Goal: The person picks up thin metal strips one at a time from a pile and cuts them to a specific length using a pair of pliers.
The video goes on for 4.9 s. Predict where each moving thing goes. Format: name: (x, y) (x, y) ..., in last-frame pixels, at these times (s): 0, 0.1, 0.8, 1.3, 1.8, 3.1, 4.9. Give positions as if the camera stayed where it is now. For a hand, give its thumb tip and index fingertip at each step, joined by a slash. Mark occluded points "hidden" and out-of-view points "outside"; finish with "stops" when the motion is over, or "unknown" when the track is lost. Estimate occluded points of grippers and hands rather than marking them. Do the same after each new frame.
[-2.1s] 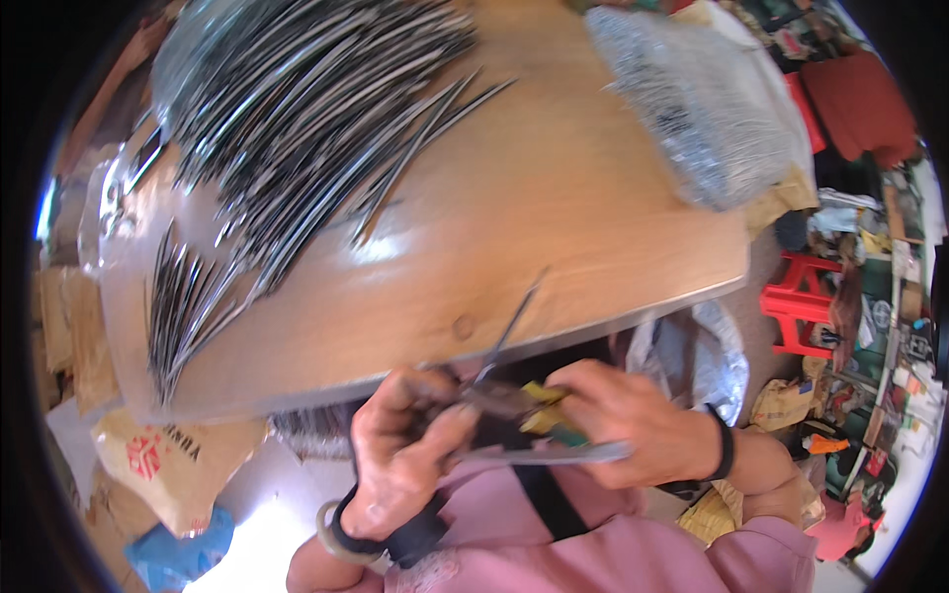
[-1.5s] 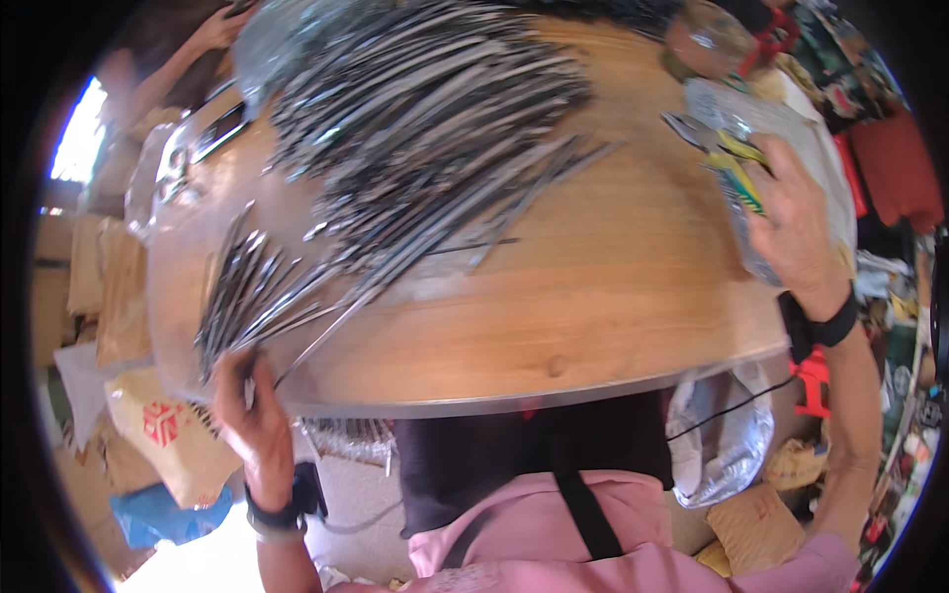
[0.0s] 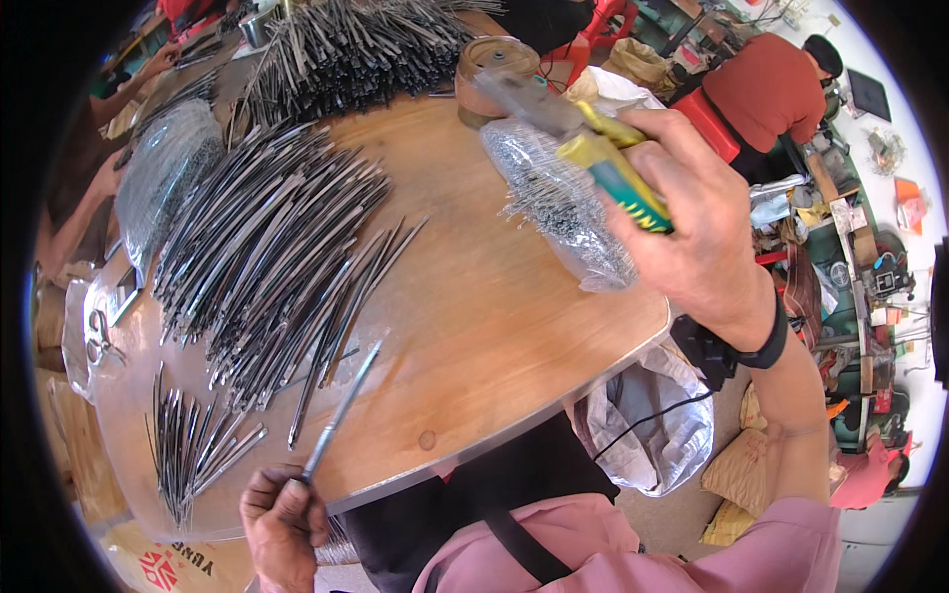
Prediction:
yellow and green pliers: (590, 145) (593, 156) (652, 320) (635, 319) (506, 380) (458, 491) (506, 226)
pair of thin metal strips: (340, 415) (368, 427) (347, 361) (386, 411) (442, 421) (446, 421) (285, 452)
thin silver wire: hidden hidden hidden (521, 443) (483, 464) hidden hidden
left hand: (301, 483)/(299, 476) (335, 504)/(331, 484) (419, 491)/(385, 394) (445, 496)/(436, 476) (448, 510)/(442, 500) (450, 509)/(457, 487) (285, 476)/(267, 452)
right hand: (609, 207)/(609, 168) (627, 202)/(632, 170) (674, 356)/(657, 349) (604, 407)/(598, 377) (507, 459)/(502, 445) (511, 484)/(501, 470) (561, 242)/(542, 217)

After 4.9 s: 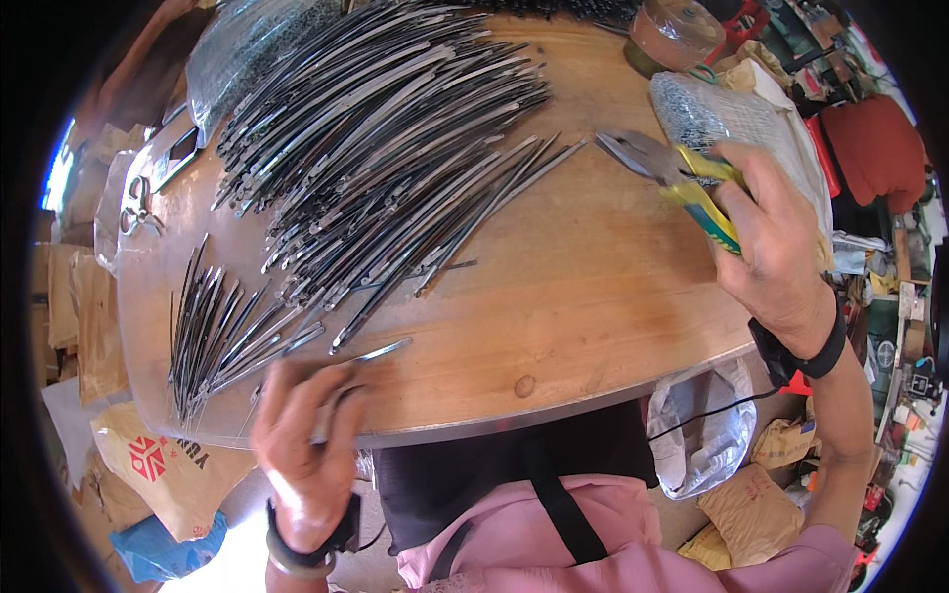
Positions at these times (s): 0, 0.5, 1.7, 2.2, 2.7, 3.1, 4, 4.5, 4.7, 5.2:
yellow and green pliers: (682, 181) (814, 277) (746, 328) (760, 334) (726, 358) (750, 352) (723, 310) (551, 394) (547, 396) (524, 462)
pair of thin metal strips: (338, 363) (310, 364) stops
pair of thin metal strips: hidden hidden (458, 368) (406, 356) (467, 380) (505, 396) (480, 379) (490, 408) (492, 411) (489, 385)
thin silver wire: hidden (704, 319) (669, 496) (618, 369) (596, 419) (572, 465) (581, 415) (540, 446) (537, 448) hidden
left hand: (335, 395)/(322, 363) (342, 338)/(339, 321) (461, 448)/(460, 379) (478, 466)/(480, 420) (507, 493)/(509, 464) (505, 498)/(504, 483) (487, 475)/(481, 468) (506, 487)/(505, 481) (501, 489)/(509, 472) (515, 485)/(537, 469)
right hand: (729, 220)/(726, 187) (774, 330)/(770, 311) (749, 378)/(737, 372) (705, 371)/(710, 357) (746, 412)/(729, 405) (683, 425)/(686, 400) (674, 377)/(683, 356) (607, 423)/(601, 394) (603, 427)/(589, 398) (588, 468)/(579, 451)

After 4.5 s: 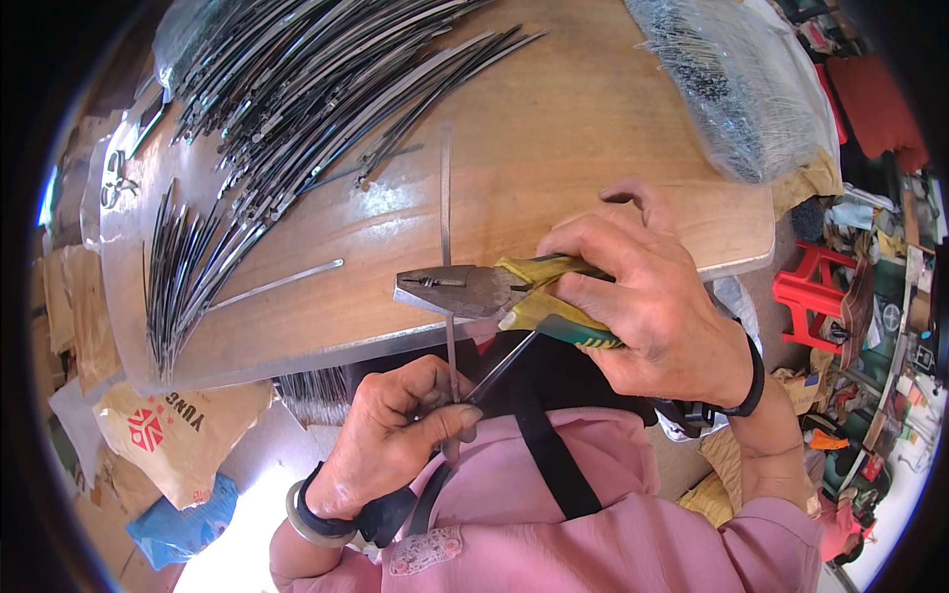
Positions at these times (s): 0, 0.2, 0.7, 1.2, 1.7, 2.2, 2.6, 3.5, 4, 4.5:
yellow and green pliers: (516, 295) (513, 299) (484, 376) (584, 356) (535, 385) (444, 359) (539, 235) (539, 242) (514, 247) (713, 40)
pair of thin metal strips: (452, 319) (455, 323) (450, 292) (500, 329) (504, 367) (322, 327) (187, 266) hidden hidden hidden
small bundle of joined metal strips: (181, 279) (181, 279) (181, 279) (181, 279) (181, 279) (181, 279) (181, 279) (189, 286) (172, 266) (164, 259)
left hand: (472, 411)/(471, 405) (468, 414)/(476, 395) (482, 409)/(507, 390) (470, 376)/(472, 373) (451, 397)/(448, 393) (249, 380)/(258, 366) (202, 327)/(178, 301) (228, 312)/(213, 292) (208, 235)/(197, 202) (204, 223)/(202, 210)
right hand: (585, 332)/(574, 294) (582, 338)/(562, 301) (564, 387)/(549, 363) (582, 425)/(587, 369) (558, 428)/(554, 389) (478, 420)/(471, 359) (533, 299)/(541, 255) (532, 303)/(531, 269) (524, 305)/(535, 266) (718, 89)/(721, 70)

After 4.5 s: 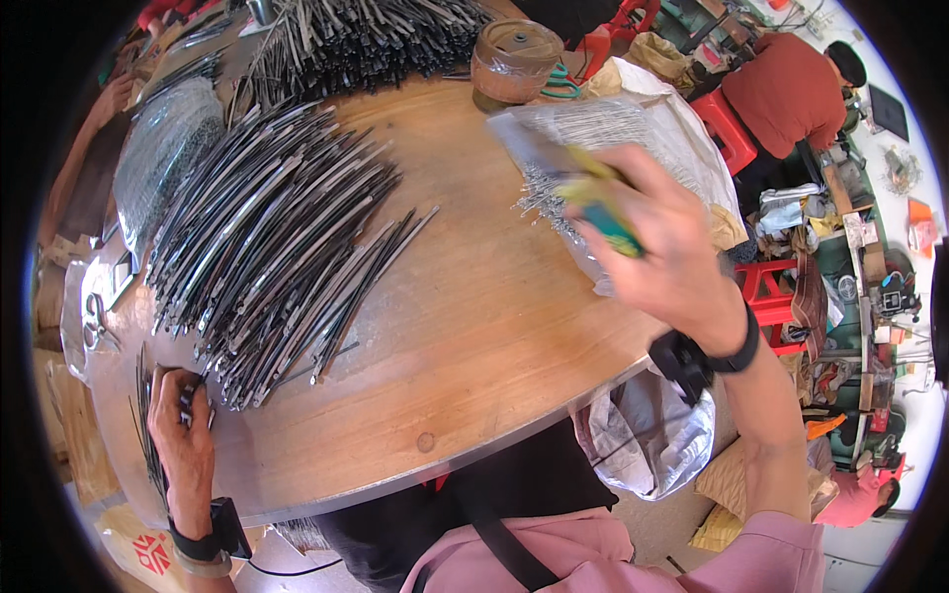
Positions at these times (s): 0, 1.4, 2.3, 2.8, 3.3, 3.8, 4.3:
yellow and green pliers: (575, 181) (850, 232) (627, 333) (632, 344) (615, 338) (435, 439) (433, 484)
pair of thin metal strips: hidden (327, 403) (336, 412) (349, 422) (365, 424) (383, 441) (384, 501)
thin silver wire: hidden (663, 232) (565, 516) (499, 446) (488, 451) (443, 487) (418, 541)
small bundle of joined metal strips: (163, 423) (173, 441) stops
left hand: (193, 396)/(189, 385) (373, 535)/(351, 434) (409, 497)/(401, 479) (417, 511)/(409, 497) (421, 513)/(414, 498) (431, 536)/(430, 530) (404, 521)/(417, 496)
right hand: (585, 230)/(585, 210) (789, 261)/(775, 231) (649, 366)/(627, 355) (627, 394)/(613, 373) (578, 404)/(573, 385) (485, 456)/(467, 434) (496, 481)/(474, 471)

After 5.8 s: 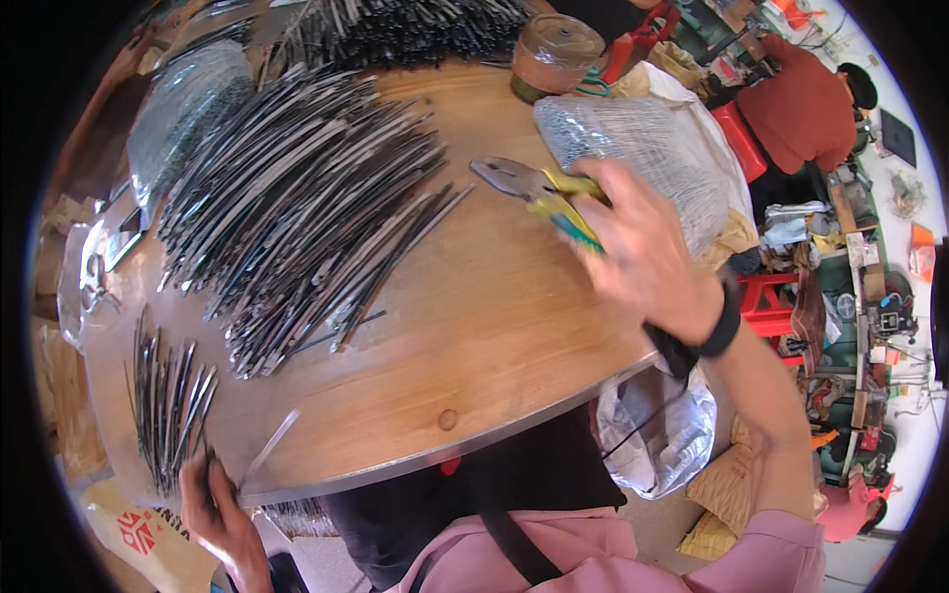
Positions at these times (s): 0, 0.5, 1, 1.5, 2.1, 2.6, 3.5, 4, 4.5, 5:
yellow and green pliers: (552, 197) (778, 231) (680, 313) (654, 340) (690, 317) (469, 420) (448, 483) (519, 461) (434, 460) (539, 217)
pair of thin metal strips: (245, 452) (247, 421) stops
pair of thin metal strips: hidden hidden (367, 360) (368, 393) (401, 399) (401, 409) (431, 418) (473, 456) (366, 426) (260, 431)
thin silver wire: hidden (685, 273) (563, 358) (532, 474) (536, 425) (469, 466) hidden hidden hidden hidden
left hand: (219, 469)/(213, 457) (343, 343)/(334, 333) (315, 457)/(312, 439) (429, 499)/(429, 468) (443, 496)/(439, 481) (454, 506)/(452, 502) (451, 485)/(455, 480) (436, 488)/(428, 480) (372, 470)/(364, 475) (250, 464)/(228, 428)
right hand: (588, 255)/(576, 222) (661, 276)/(679, 255) (653, 349)/(649, 341) (644, 399)/(632, 380) (619, 402)/(625, 378) (528, 435)/(507, 412) (501, 476)/(502, 463) (529, 503)/(516, 466) (482, 504)/(480, 462) (593, 228)/(585, 214)

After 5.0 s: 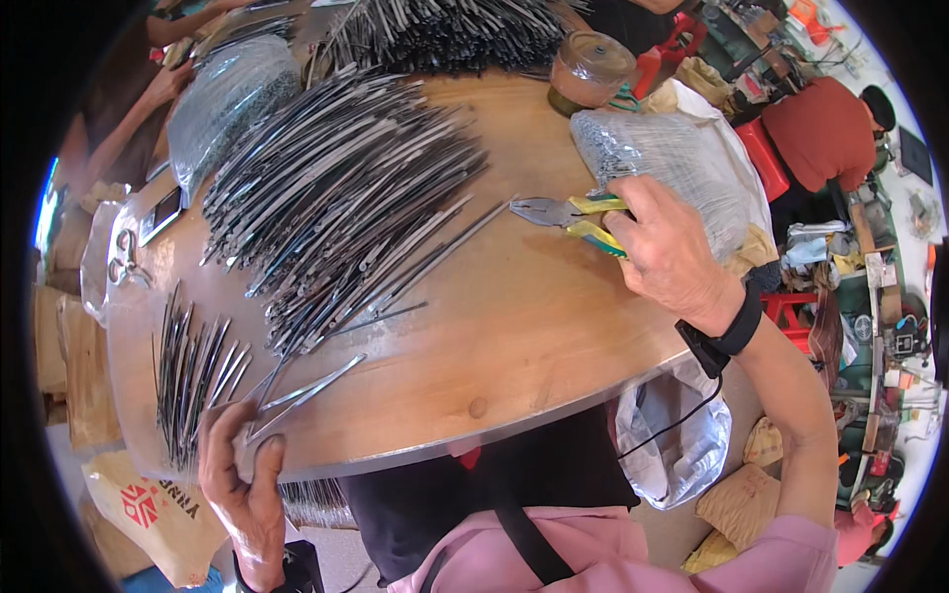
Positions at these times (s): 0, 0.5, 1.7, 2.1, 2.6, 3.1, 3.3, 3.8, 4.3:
yellow and green pliers: (575, 219) (585, 211) (667, 334) (645, 322) (686, 306) (689, 303) (720, 279) (580, 380) (557, 385)
pair of thin metal strips: hidden hidden hidden hidden hidden (404, 256) (490, 329) (479, 324) (449, 348)
thin silver wire: hidden hidden (577, 384) hidden hidden hidden (557, 358) (447, 447) hidden
left hand: (275, 440)/(257, 402) (397, 304)/(393, 291) (415, 292)/(413, 267) (410, 292)/(421, 241) (363, 307)/(380, 250) (354, 303)/(354, 259) (429, 396)/(438, 359) (455, 447)/(452, 405) (437, 470)/(424, 429)
right hand: (625, 233)/(619, 219) (632, 233)/(633, 217) (629, 373)/(632, 364) (618, 351)/(613, 348) (652, 343)/(646, 332) (659, 337)/(648, 331) (685, 319)/(667, 309) (528, 444)/(524, 430) (515, 447)/(512, 433)

